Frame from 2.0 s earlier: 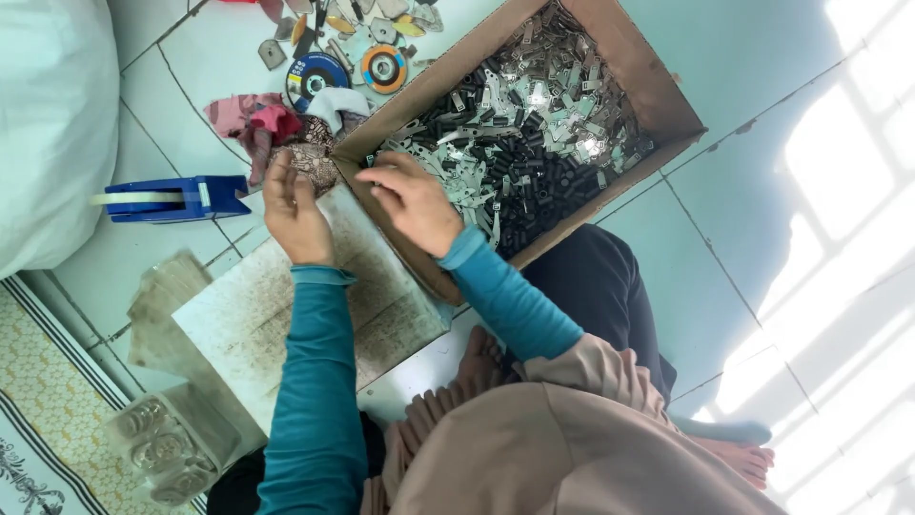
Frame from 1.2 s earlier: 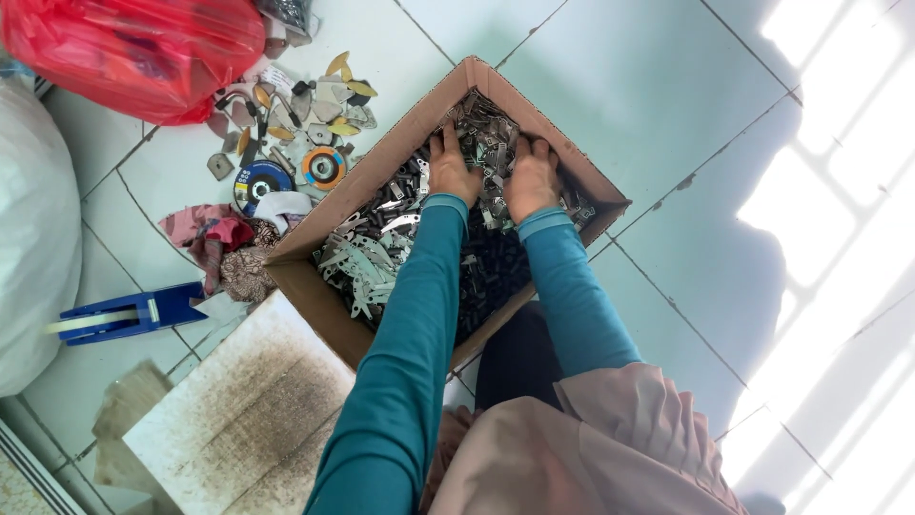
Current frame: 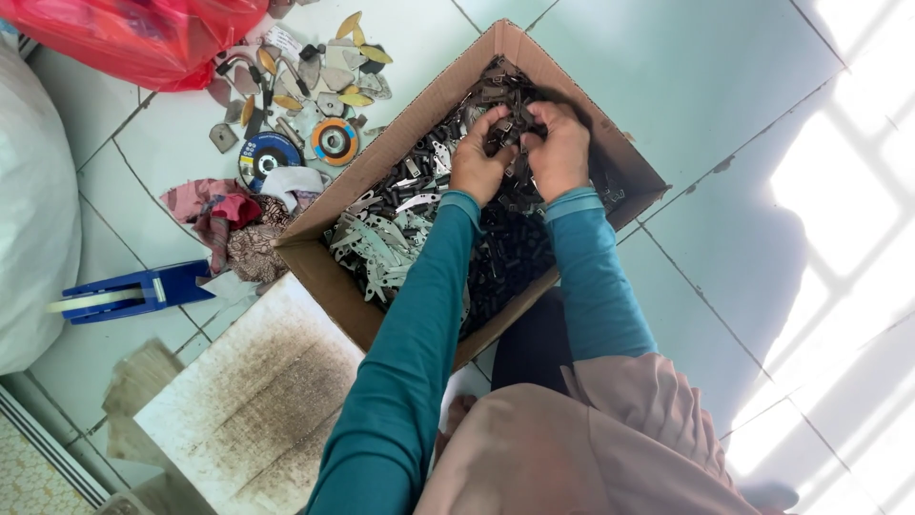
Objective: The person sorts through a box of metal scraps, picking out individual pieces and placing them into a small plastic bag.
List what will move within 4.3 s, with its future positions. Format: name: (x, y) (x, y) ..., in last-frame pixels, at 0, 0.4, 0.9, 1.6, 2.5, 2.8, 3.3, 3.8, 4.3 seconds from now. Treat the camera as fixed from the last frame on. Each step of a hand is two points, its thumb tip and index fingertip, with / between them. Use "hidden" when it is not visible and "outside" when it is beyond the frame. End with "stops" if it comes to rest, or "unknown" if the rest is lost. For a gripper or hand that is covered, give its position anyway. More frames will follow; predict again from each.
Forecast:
bunch of small silver metal plates: (512, 126) (517, 133) (499, 144) (507, 120) (501, 114) (496, 116) stops
left hand: (512, 146)/(506, 106) (506, 144)/(508, 96) (495, 162)/(485, 127) (501, 133)/(494, 109) (492, 120)/(485, 93) (494, 124)/(481, 84) (503, 128)/(481, 88) (491, 134)/(475, 92) (491, 139)/(477, 92)
right hand: (524, 134)/(530, 109) (548, 131)/(534, 114) (503, 158)/(500, 127) (530, 116)/(521, 95) (523, 110)/(516, 97) (501, 131)/(505, 99) (496, 126)/(500, 101) (507, 121)/(499, 102) (499, 134)/(491, 105)

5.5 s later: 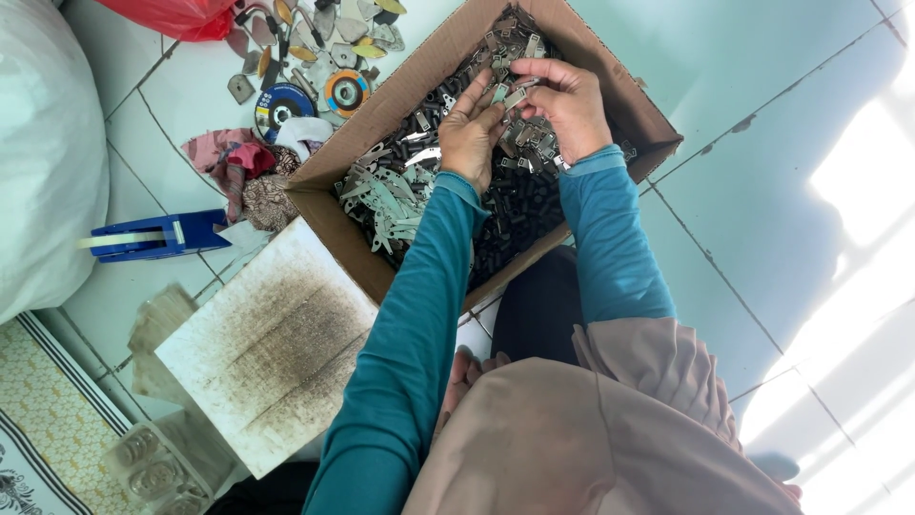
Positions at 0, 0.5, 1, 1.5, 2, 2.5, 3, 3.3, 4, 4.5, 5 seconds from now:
bunch of small silver metal plates: (510, 94) (507, 93) (503, 108) (431, 208) (268, 365) (231, 347) (218, 335) stops
left hand: (503, 106)/(487, 73) (502, 103)/(488, 75) (488, 122)/(480, 91) (429, 196)/(427, 167) (290, 333)/(283, 307) (247, 319)/(236, 297) (243, 311)/(225, 289) (277, 267)/(266, 238) (494, 138)/(492, 111) (506, 145)/(501, 120) (496, 123)/(502, 114)
right hand: (526, 96)/(511, 65) (530, 96)/(509, 69) (515, 107)/(496, 85) (482, 196)/(451, 159) (332, 317)/(294, 295) (280, 296)/(251, 287) (277, 280)/(262, 273) (304, 248)/(290, 236) (526, 126)/(530, 82) (520, 132)/(517, 115) (517, 92)/(506, 84)

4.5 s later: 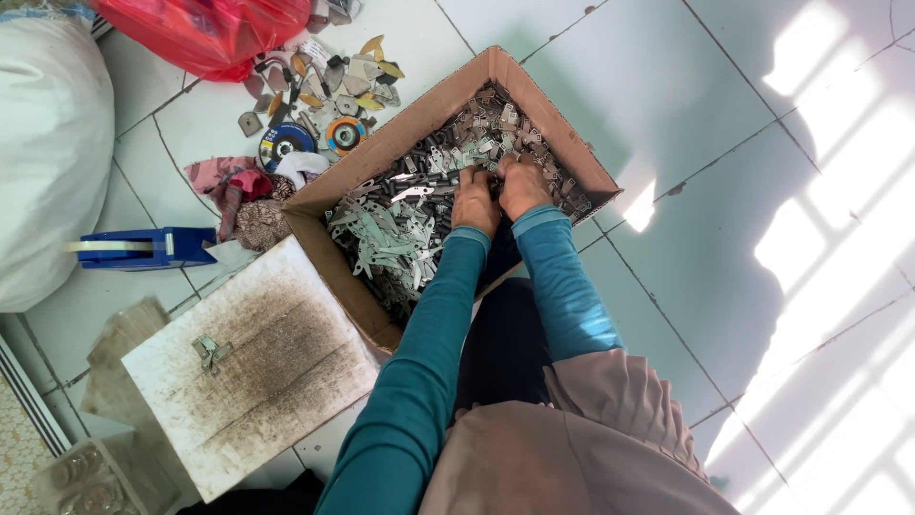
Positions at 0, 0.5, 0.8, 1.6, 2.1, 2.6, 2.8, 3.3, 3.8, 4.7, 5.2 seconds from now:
bunch of small silver metal plates: (496, 182) (494, 172) (493, 179) (489, 177) (491, 171) (489, 170) (488, 168) (486, 174) (450, 198) (373, 254) (272, 362)
left hand: (494, 202)/(491, 181) (486, 183)/(491, 176) (485, 180)/(484, 172) (477, 167)/(483, 161) (481, 168)/(482, 160) (485, 181)/(478, 158) (485, 180)/(477, 156) (485, 186)/(478, 162) (457, 206)/(447, 184) (377, 263)/(364, 241) (277, 365)/(253, 350)
right hand: (506, 192)/(504, 178) (505, 159)/(497, 153) (509, 166)/(503, 147) (500, 167)/(497, 147) (498, 164)/(496, 142) (499, 161)/(497, 139) (499, 160)/(495, 138) (495, 168)/(489, 147) (455, 189)/(450, 170) (373, 234)/(382, 188) (274, 345)/(252, 322)

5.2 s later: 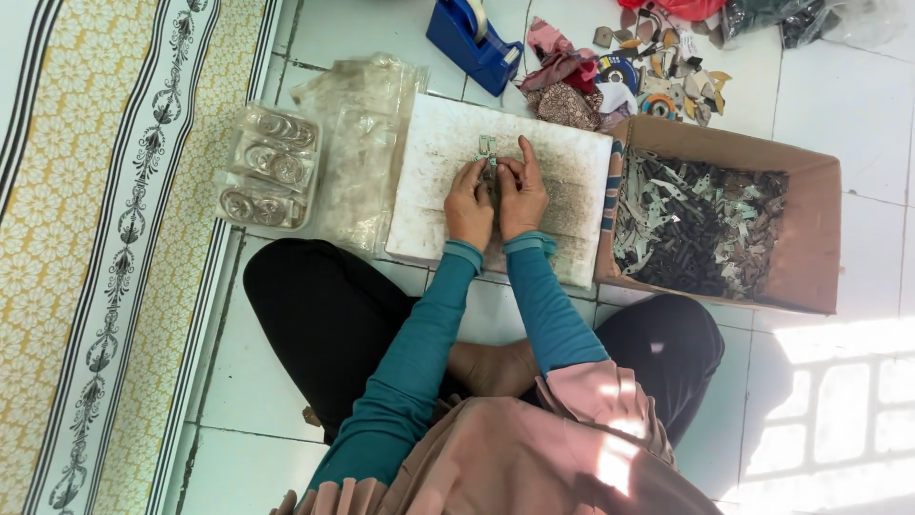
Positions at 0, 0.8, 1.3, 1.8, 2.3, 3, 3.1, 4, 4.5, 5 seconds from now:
bunch of small silver metal plates: hidden hidden hidden (699, 236) (743, 217) (754, 224) (755, 222) (734, 217) (726, 213) (718, 215)
left hand: (480, 184)/(482, 156) (654, 211)/(688, 203) (706, 233)/(725, 219) (689, 240)/(703, 233) (723, 213)/(735, 204) (737, 223)/(749, 206) (737, 223)/(749, 205) (726, 219)/(734, 202) (719, 219)/(725, 202) (697, 216)/(703, 200)
right hand: (504, 168)/(524, 136) (709, 198)/(708, 183) (720, 240)/(751, 219) (693, 242)/(701, 240) (770, 222)/(772, 220) (765, 217)/(771, 215) (768, 218)/(773, 215) (736, 229)/(741, 223) (727, 235)/(734, 235) (737, 222)/(743, 217)

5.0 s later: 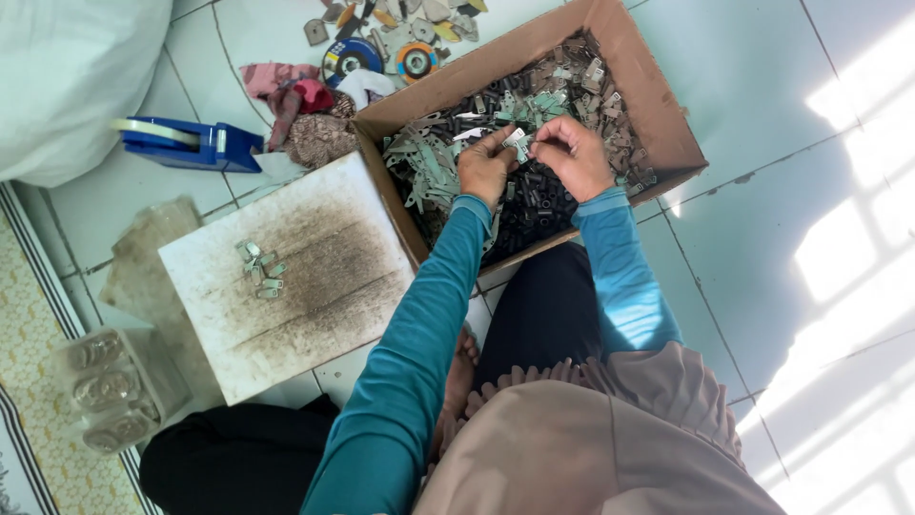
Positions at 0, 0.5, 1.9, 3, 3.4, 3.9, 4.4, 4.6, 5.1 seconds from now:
bunch of small silver metal plates: (519, 143) (451, 198) (271, 309) stops
bunch of small silver metal plates: hidden hidden hidden hidden hidden hidden (558, 138) (563, 118) (576, 117)
left hand: (514, 148)/(511, 127) (445, 205)/(443, 183) (276, 309)/(253, 292) (321, 229)/(330, 214) (528, 162)/(543, 151) (549, 164)/(548, 126) (550, 148)/(554, 129) (546, 124)/(548, 106) (560, 112)/(568, 104)
right hand: (532, 144)/(534, 136) (451, 202)/(453, 185) (268, 301)/(249, 297) (420, 200)/(402, 193) (607, 137)/(599, 122) (569, 166)/(585, 121) (572, 143)/(570, 136) (589, 117)/(583, 111) (603, 103)/(599, 94)

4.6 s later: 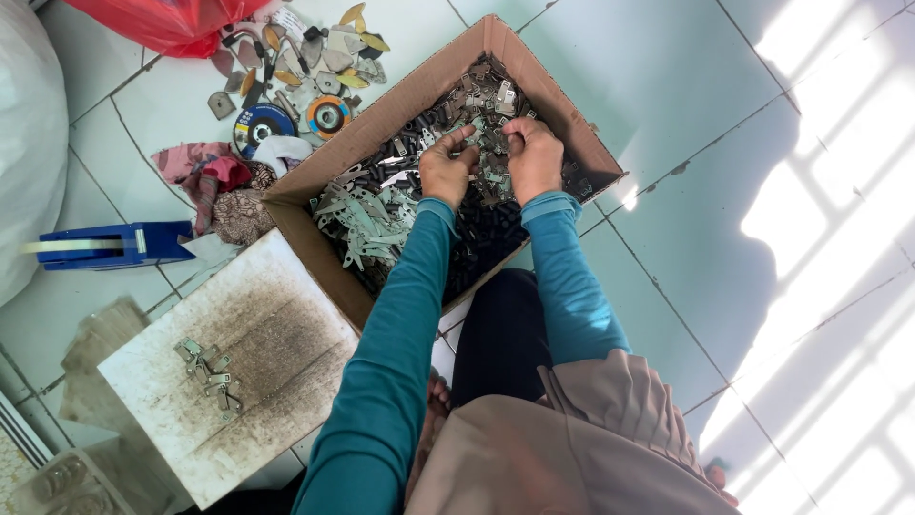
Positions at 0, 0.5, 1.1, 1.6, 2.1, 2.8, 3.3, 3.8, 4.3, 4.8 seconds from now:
bunch of small silver metal plates: (489, 140) (495, 143) (494, 135) (493, 134) (492, 134) (485, 138) (486, 138) (485, 142) (455, 159) (270, 367)
left hand: (474, 148)/(472, 129) (480, 140)/(488, 128) (478, 119)/(488, 110) (487, 137)/(482, 115) (481, 136)/(483, 111) (471, 136)/(479, 112) (476, 136)/(479, 116) (468, 129)/(480, 115) (457, 164)/(450, 138) (276, 377)/(254, 358)
right hand: (513, 135)/(505, 131) (515, 129)/(509, 120) (513, 129)/(507, 119) (509, 129)/(505, 112) (506, 135)/(508, 106) (510, 128)/(511, 108) (491, 142)/(493, 117) (491, 144)/(491, 119) (461, 164)/(456, 149) (274, 364)/(257, 358)

